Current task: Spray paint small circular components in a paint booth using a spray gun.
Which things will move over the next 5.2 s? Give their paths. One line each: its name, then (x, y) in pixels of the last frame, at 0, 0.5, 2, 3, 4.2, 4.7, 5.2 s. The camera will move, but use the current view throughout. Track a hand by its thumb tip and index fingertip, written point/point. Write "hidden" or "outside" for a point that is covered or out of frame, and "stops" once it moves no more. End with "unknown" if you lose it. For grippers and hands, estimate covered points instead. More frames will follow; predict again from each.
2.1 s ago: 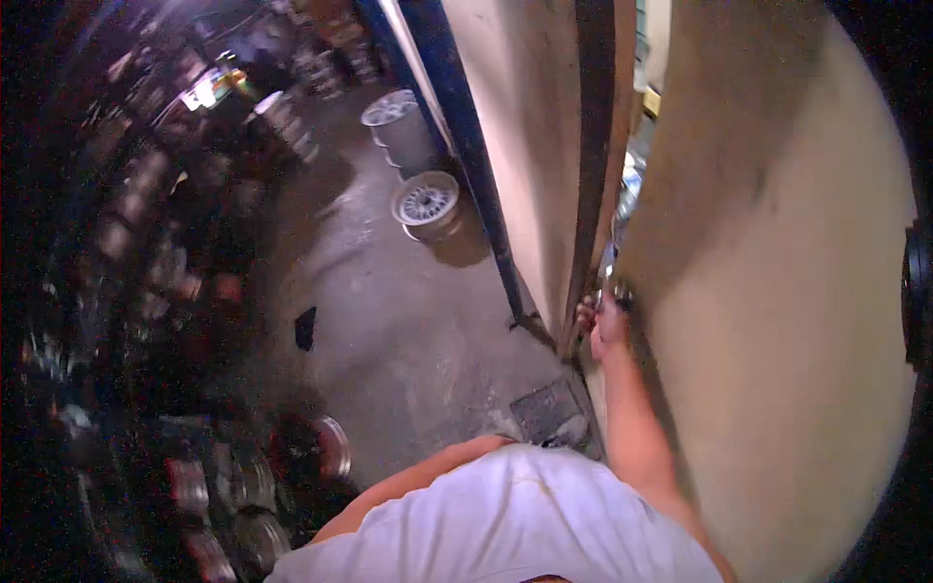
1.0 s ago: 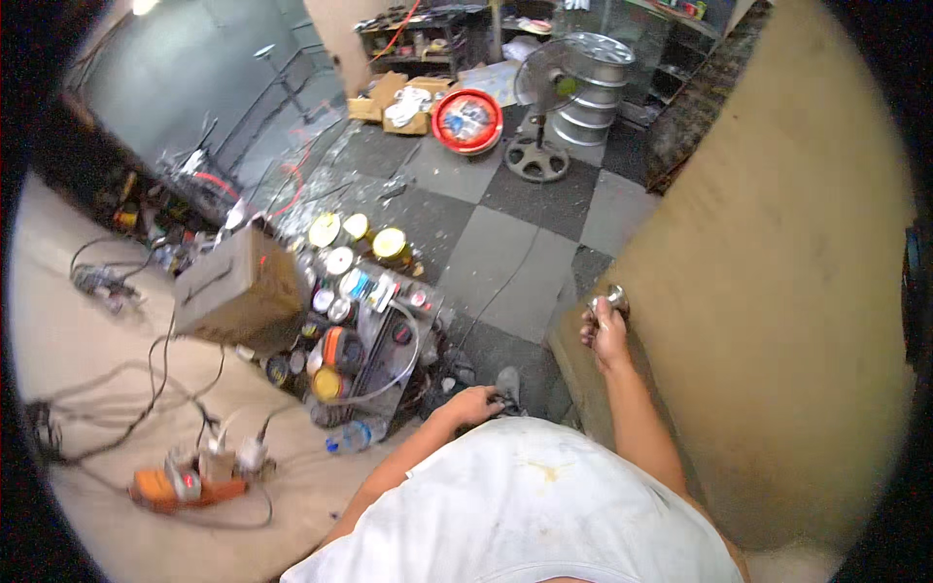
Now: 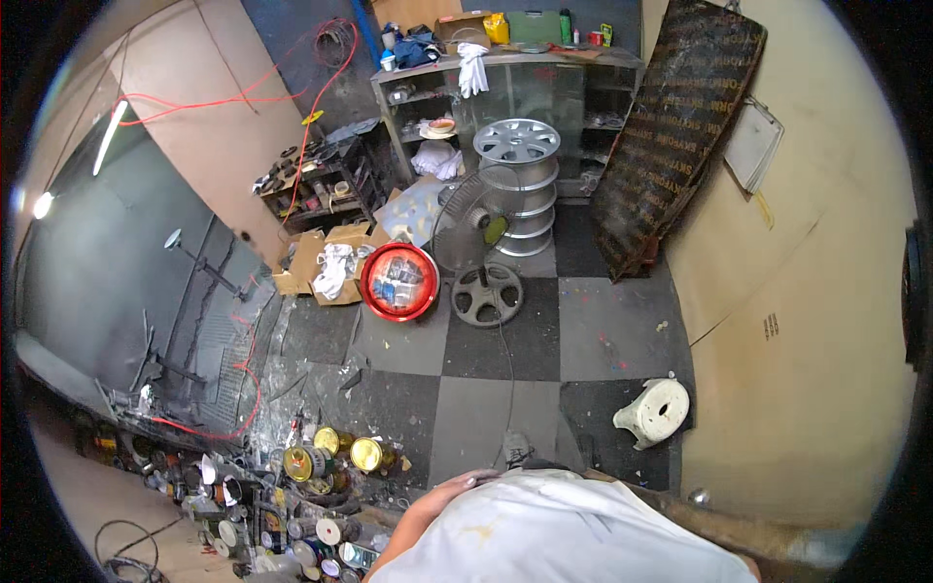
brown wooden door with metal knob: (729, 533) (679, 505) hidden hidden hidden hidden hidden
metal spray gun with paint cup: (146, 394) (146, 394) (146, 394) (130, 404) (160, 264) (186, 217) (162, 223)
left hand: (477, 478)/(499, 475) (537, 424)/(546, 428) (272, 359)/(277, 356) (163, 418)/(166, 425) (170, 291)/(171, 294) (190, 249)/(195, 251) (164, 248)/(164, 244)
right hand: (584, 480)/(596, 471) (587, 476)/(596, 469) (393, 310)/(400, 306) (244, 307)/(250, 304) (164, 277)/(171, 270) (184, 227)/(188, 220) (167, 234)/(171, 233)

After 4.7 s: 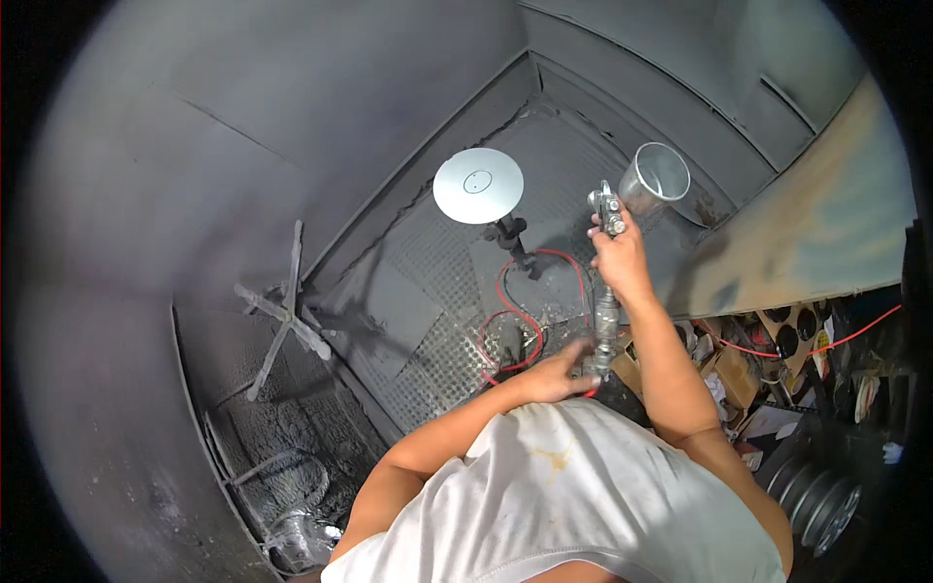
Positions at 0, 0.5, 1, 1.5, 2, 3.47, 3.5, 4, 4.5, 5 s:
metal spray gun with paint cup: (622, 207) (417, 95) (456, 124) (449, 140) (486, 174) (466, 158) (468, 159) (473, 137) (469, 117) (454, 129)
left hand: (593, 373)/(591, 346) (470, 245)/(467, 208) (523, 239)/(527, 185) (504, 289)/(518, 272) (506, 307)/(510, 303) (454, 231)/(461, 245) (464, 240)/(469, 253) (500, 296)/(496, 298) (492, 297)/(490, 295) (492, 298)/(488, 297)
right hand: (596, 230)/(609, 198) (541, 267)/(540, 231) (526, 255)/(541, 226) (533, 256)/(545, 228) (526, 256)/(527, 241) (526, 247)/(544, 230) (522, 246)/(541, 230) (519, 199)/(546, 185) (523, 181)/(548, 164) (525, 205)/(544, 187)

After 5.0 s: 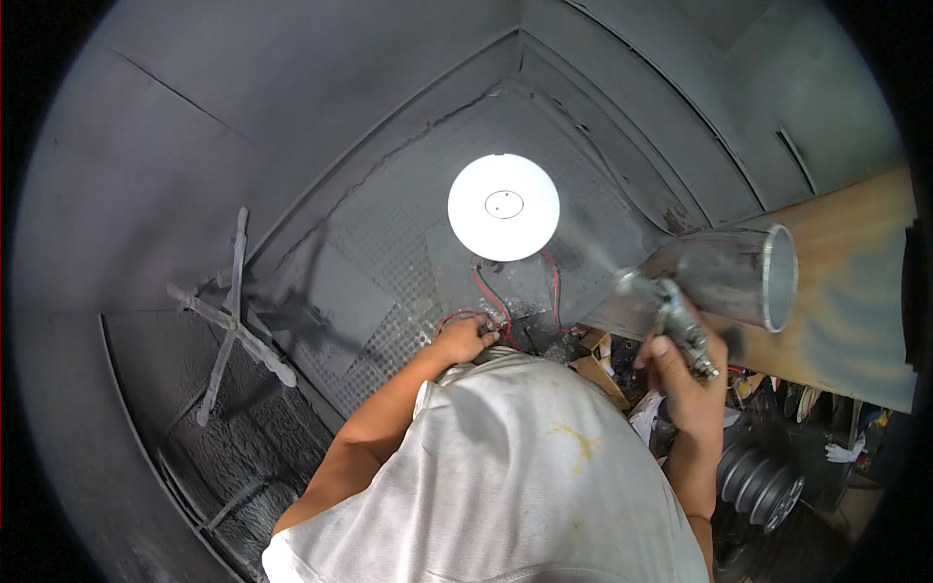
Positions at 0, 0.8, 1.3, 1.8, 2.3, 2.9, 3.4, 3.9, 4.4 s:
metal spray gun with paint cup: (690, 302) (708, 331) (641, 374) (731, 352) (728, 357) (665, 362) (674, 350) (720, 312) (621, 293)
left hand: (497, 336)/(486, 327) (490, 340)/(479, 331) (488, 338)/(479, 331) (441, 246)/(448, 222) (480, 277)/(485, 248) (529, 348)/(544, 337) (515, 345)/(528, 335) (506, 339)/(518, 329) (483, 301)/(494, 288)
right hand: (656, 342)/(659, 296) (670, 366)/(681, 322) (621, 419)/(616, 373) (703, 374)/(708, 344) (701, 372)/(707, 345) (641, 409)/(642, 362) (648, 393)/(655, 348) (680, 335)/(696, 296) (593, 343)/(592, 290)

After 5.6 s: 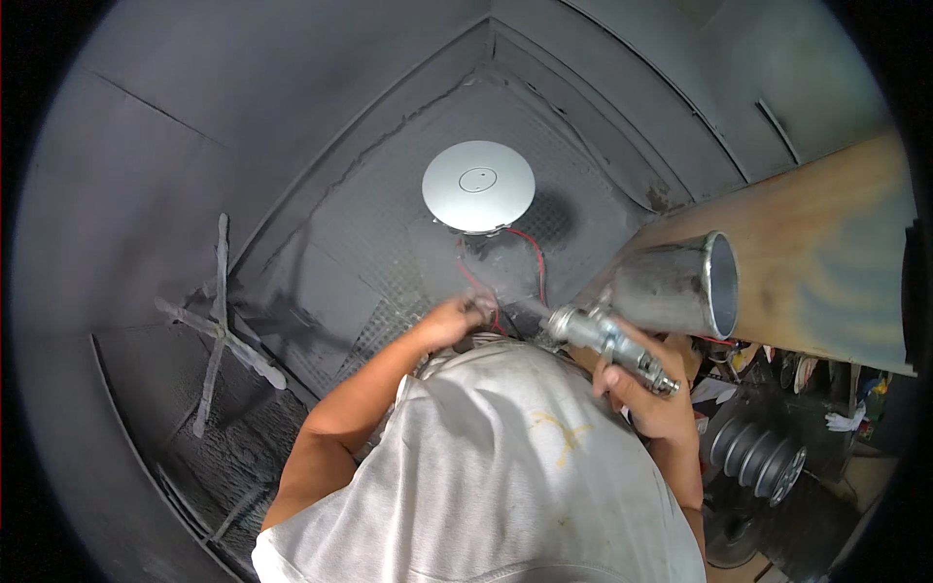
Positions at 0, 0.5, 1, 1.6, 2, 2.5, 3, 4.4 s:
metal spray gun with paint cup: (634, 321) (693, 295) (701, 286) (684, 302) (719, 303) (667, 311) (618, 341) (674, 246)
left hand: (482, 315)/(489, 292) (454, 261)/(457, 226) (517, 342)/(536, 322) (454, 270)/(458, 245) (459, 273)/(462, 234) (498, 337)/(513, 320) (488, 341)/(500, 324) (476, 334)/(485, 319)
right hand: (608, 378)/(602, 329) (655, 329)/(662, 288) (660, 317)/(673, 278) (646, 338)/(656, 297) (684, 326)/(695, 289) (635, 350)/(640, 311) (602, 391)/(597, 347) (628, 285)/(637, 254)

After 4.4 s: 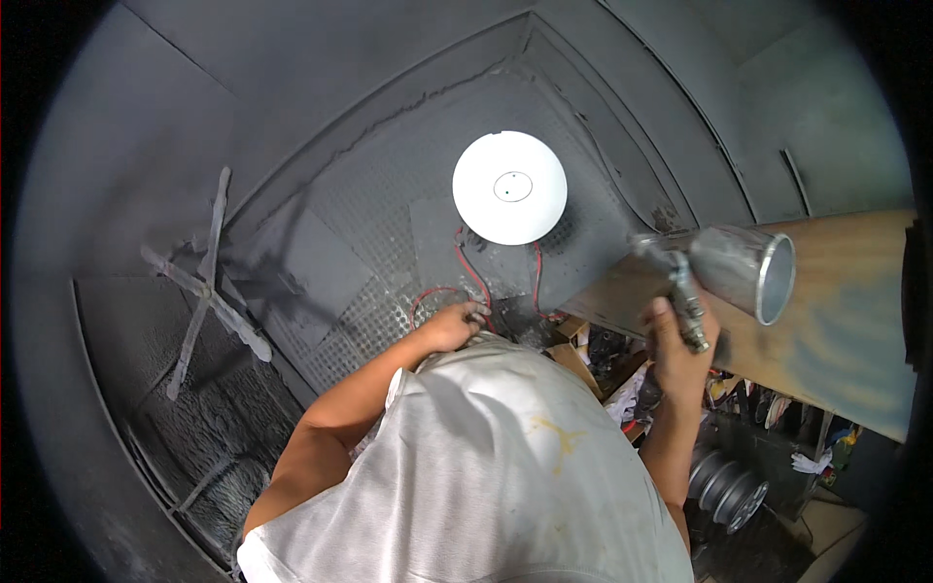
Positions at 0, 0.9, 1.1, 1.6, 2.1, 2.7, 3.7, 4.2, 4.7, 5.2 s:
metal spray gun with paint cup: (700, 277) (695, 313) (662, 397) (718, 335) (617, 366) (296, 581) outside outside outside hidden
left hand: (475, 328)/(485, 314) (468, 328)/(477, 315) (470, 336)/(475, 323) (447, 407)/(445, 396) (426, 445)/(421, 434) (387, 533)/(383, 526) (456, 549)/(453, 545) (408, 539)/(410, 529) (456, 461)/(451, 440) (443, 348)/(445, 344)
right hand: (652, 307)/(661, 277) (656, 333)/(666, 301) (602, 408)/(595, 355) (679, 343)/(686, 309) (576, 359)/(582, 310) (312, 537)/(311, 523) (251, 573)/(253, 548) (442, 520)/(444, 506) (535, 481)/(533, 474) (559, 434)/(561, 426)

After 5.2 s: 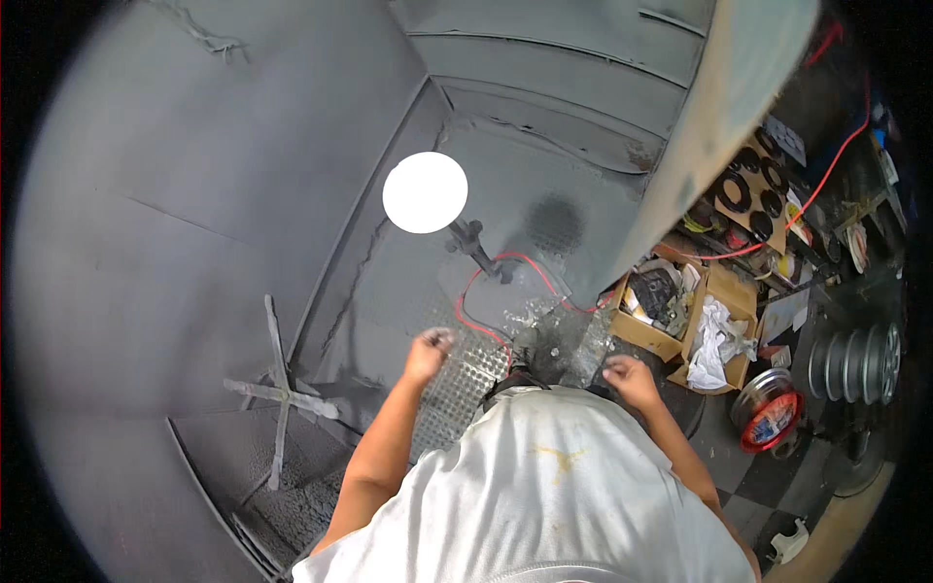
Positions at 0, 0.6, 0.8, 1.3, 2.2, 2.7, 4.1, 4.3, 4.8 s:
round silver wheel center cap: (424, 192) (424, 192) (429, 189) (477, 203) (682, 563) outside hidden hidden hidden
left hand: (452, 340)/(456, 338) (373, 200)/(395, 200) (379, 195)/(400, 196) (411, 200)/(433, 196) (683, 494)/(682, 485) (736, 501)/(735, 494) (821, 547)/(817, 544) (829, 545)/(828, 543) (848, 504)/(845, 500)
right hand: (603, 377)/(605, 370) (482, 162)/(488, 179) (477, 160)/(477, 176) (548, 201)/(531, 204) outside/(673, 574) outside unknown

